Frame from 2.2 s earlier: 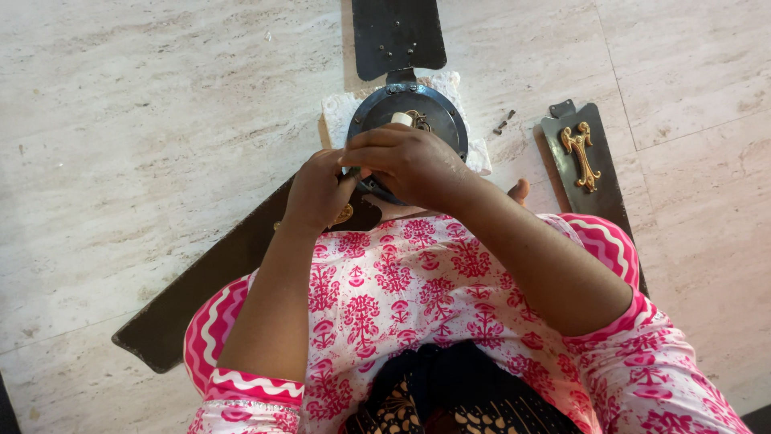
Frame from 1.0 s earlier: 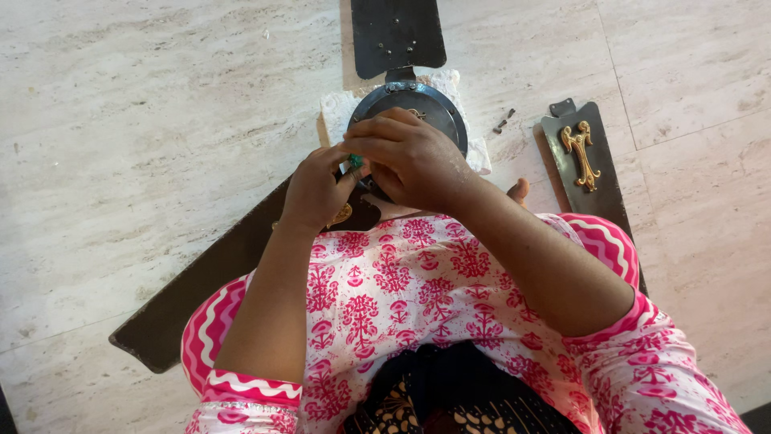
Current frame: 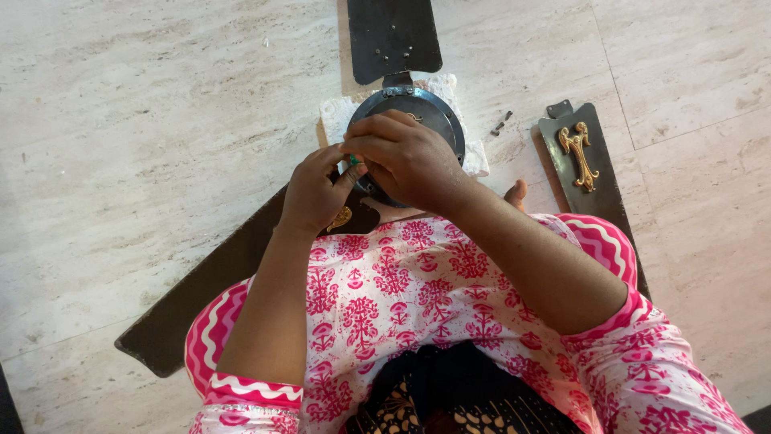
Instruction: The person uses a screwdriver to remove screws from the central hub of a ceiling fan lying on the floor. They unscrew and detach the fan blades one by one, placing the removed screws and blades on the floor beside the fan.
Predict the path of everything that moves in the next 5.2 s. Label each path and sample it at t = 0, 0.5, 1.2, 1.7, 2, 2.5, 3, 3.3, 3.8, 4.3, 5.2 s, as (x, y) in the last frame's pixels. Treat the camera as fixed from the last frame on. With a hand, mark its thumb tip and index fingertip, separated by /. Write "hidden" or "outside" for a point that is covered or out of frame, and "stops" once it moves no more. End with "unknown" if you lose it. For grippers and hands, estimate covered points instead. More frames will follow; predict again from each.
right hand: (363, 161)/(346, 147) (354, 162)/(350, 138) (359, 166)/(341, 132) (357, 163)/(340, 137) (350, 170)/(347, 133) (349, 172)/(351, 139) (347, 168)/(347, 135) (345, 161)/(344, 140) (345, 159)/(339, 139) (347, 159)/(346, 135) (350, 156)/(340, 132)

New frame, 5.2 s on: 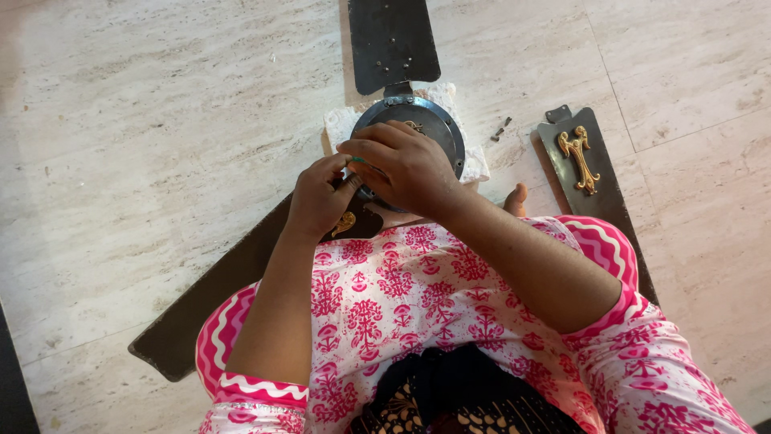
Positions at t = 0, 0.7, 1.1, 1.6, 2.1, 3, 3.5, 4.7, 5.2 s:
green-handled screwdriver: (354, 163) (355, 167) (356, 170) (356, 159) (362, 157) (378, 144) (448, 112) hidden hidden
left hand: (363, 178)/(354, 156) (363, 175)/(354, 159) (365, 177)/(357, 157) (366, 179)/(358, 161) (366, 179)/(359, 160) (358, 185)/(357, 153) (365, 182)/(370, 169) (387, 184)/(392, 161) (395, 191)/(395, 162)
right hand: (354, 169)/(344, 146) (360, 178)/(337, 165) (359, 166)/(346, 154) (360, 168)/(347, 148) (356, 166)/(349, 146) (383, 140)/(372, 124) (464, 95)/(466, 73) (390, 206)/(393, 182) (408, 186)/(410, 173)

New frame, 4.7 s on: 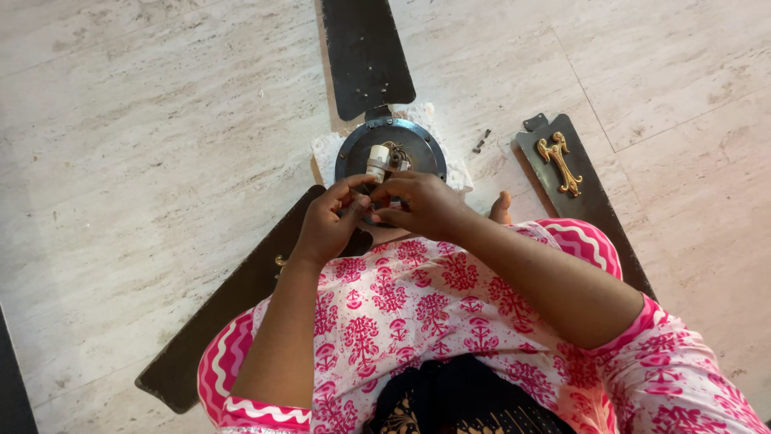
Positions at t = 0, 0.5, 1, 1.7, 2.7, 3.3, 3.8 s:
dark fan blade with gold ornament: (245, 287) (245, 287) (245, 287) (245, 287) (239, 301) (239, 297) (222, 307)
small dark screw: hidden (383, 200) (491, 126) hidden (490, 137) (496, 135) (496, 135)
left hand: (369, 201)/(373, 179) (377, 207)/(376, 180) (356, 193)/(351, 173) (349, 192)/(343, 172) (316, 202)/(308, 198) (309, 192)/(305, 193) (261, 187)/(254, 185)
right hand: (374, 221)/(375, 199) (389, 201)/(390, 189) (497, 125)/(493, 120) (503, 159)/(502, 150) (489, 125)/(499, 126) (494, 114)/(503, 112) (492, 110)/(499, 108)

